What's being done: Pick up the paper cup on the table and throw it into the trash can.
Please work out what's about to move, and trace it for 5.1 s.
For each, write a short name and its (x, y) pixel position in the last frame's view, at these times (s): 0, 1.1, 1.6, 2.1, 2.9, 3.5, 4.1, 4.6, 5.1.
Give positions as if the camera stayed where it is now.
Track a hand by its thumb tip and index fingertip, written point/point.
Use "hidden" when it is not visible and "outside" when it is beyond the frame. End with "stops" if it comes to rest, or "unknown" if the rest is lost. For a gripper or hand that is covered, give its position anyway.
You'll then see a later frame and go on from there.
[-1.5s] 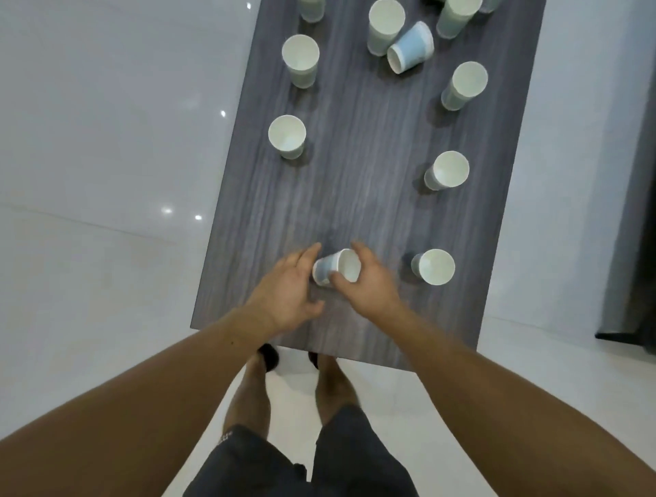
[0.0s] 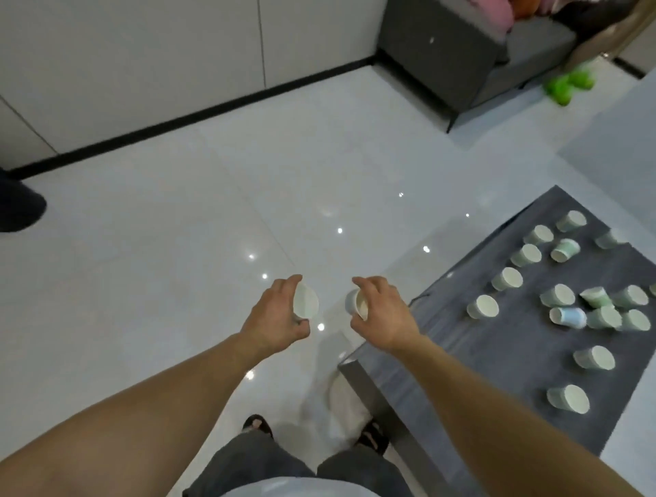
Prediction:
blue and white paper cup: (304, 302) outside outside outside outside outside outside outside hidden
blue and white paper cup: (357, 303) outside outside outside outside outside outside outside outside
left hand: (309, 322)/(299, 273) outside outside outside outside outside outside outside outside
right hand: (354, 317)/(355, 278) outside outside outside outside outside outside outside outside

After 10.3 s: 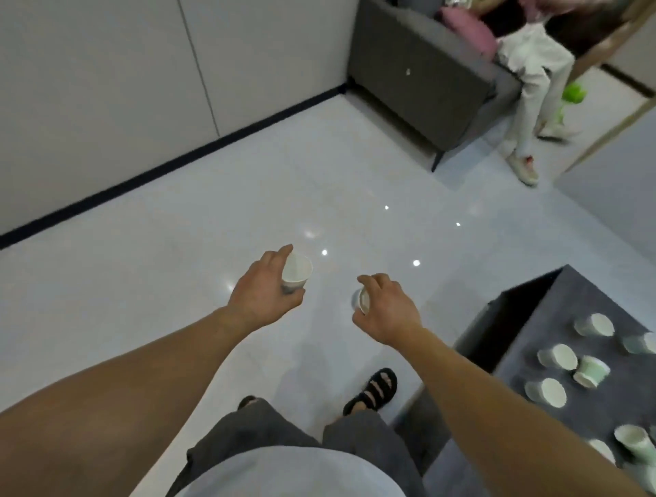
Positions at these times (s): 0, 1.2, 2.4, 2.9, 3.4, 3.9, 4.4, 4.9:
blue and white paper cup: (296, 272) outside outside outside outside outside hidden hidden
blue and white paper cup: (361, 300) outside outside outside outside outside hidden hidden
left hand: (303, 288)/(289, 245) outside outside outside outside outside outside outside
right hand: (355, 310)/(360, 276) outside outside outside outside outside outside outside

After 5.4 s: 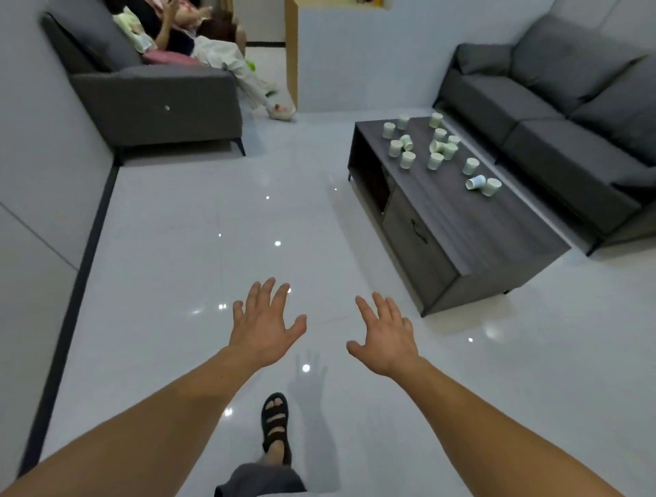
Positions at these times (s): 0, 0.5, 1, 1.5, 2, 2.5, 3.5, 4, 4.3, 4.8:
blue and white paper cup: (475, 182) (475, 182) (475, 182) (475, 182) (475, 182) (475, 182) (440, 186) (424, 171) (401, 162) (314, 149)
blue and white paper cup: (491, 187) (491, 187) (491, 187) (491, 187) (491, 187) (491, 187) (491, 187) (455, 176) (434, 155) (353, 134)
left hand: (302, 313)/(283, 282) (357, 207)/(350, 188) (414, 156)/(408, 144) (440, 124)/(437, 117) (467, 127)/(464, 124) (461, 156)/(457, 155) (457, 164)/(453, 163) (441, 151)/(435, 148) (418, 142)/(408, 137) (330, 131)/(310, 127)
right hand: (347, 338)/(361, 293) (389, 241)/(407, 216) (431, 185)/(445, 170) (453, 157)/(467, 149) (472, 154)/(483, 153) (469, 177)/(481, 178) (482, 183)/(493, 174) (454, 176)/(457, 174) (433, 155)/(434, 151) (355, 136)/(342, 129)

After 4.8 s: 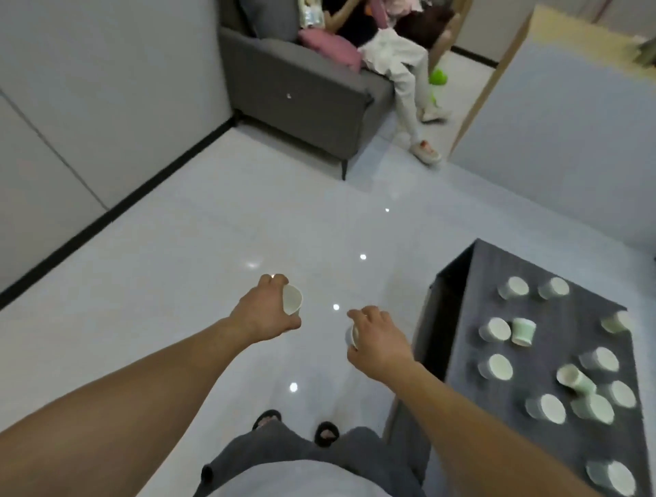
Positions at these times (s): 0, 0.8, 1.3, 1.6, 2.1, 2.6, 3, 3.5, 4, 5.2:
blue and white paper cup: (291, 299) outside hidden hidden hidden hidden outside outside outside hidden
blue and white paper cup: (354, 335) outside outside hidden hidden hidden outside outside outside hidden
left hand: (300, 315)/(285, 278) outside unknown
right hand: (352, 342)/(350, 307) outside outside unknown

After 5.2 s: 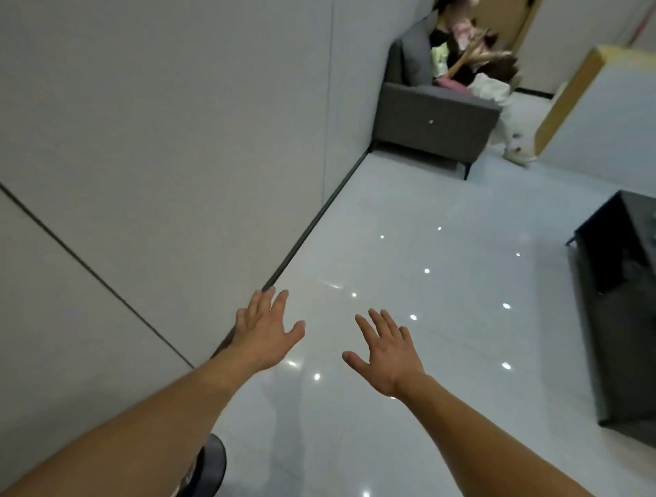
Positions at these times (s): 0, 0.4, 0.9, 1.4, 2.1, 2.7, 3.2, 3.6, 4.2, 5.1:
pale paper cup: hidden outside outside outside outside outside outside outside (643, 203) (553, 168)
pale paper cup: hidden outside outside outside outside outside outside outside outside (567, 162)
left hand: (301, 319)/(282, 286) (492, 302)/(473, 267) (598, 246)/(584, 222) outside outside outside outside outside (655, 205)/(639, 194) (567, 170)/(544, 159)
right hand: (345, 349)/(360, 312) (546, 348)/(561, 323) (641, 291)/outside outside outside outside outside outside outside (576, 164)/(556, 154)

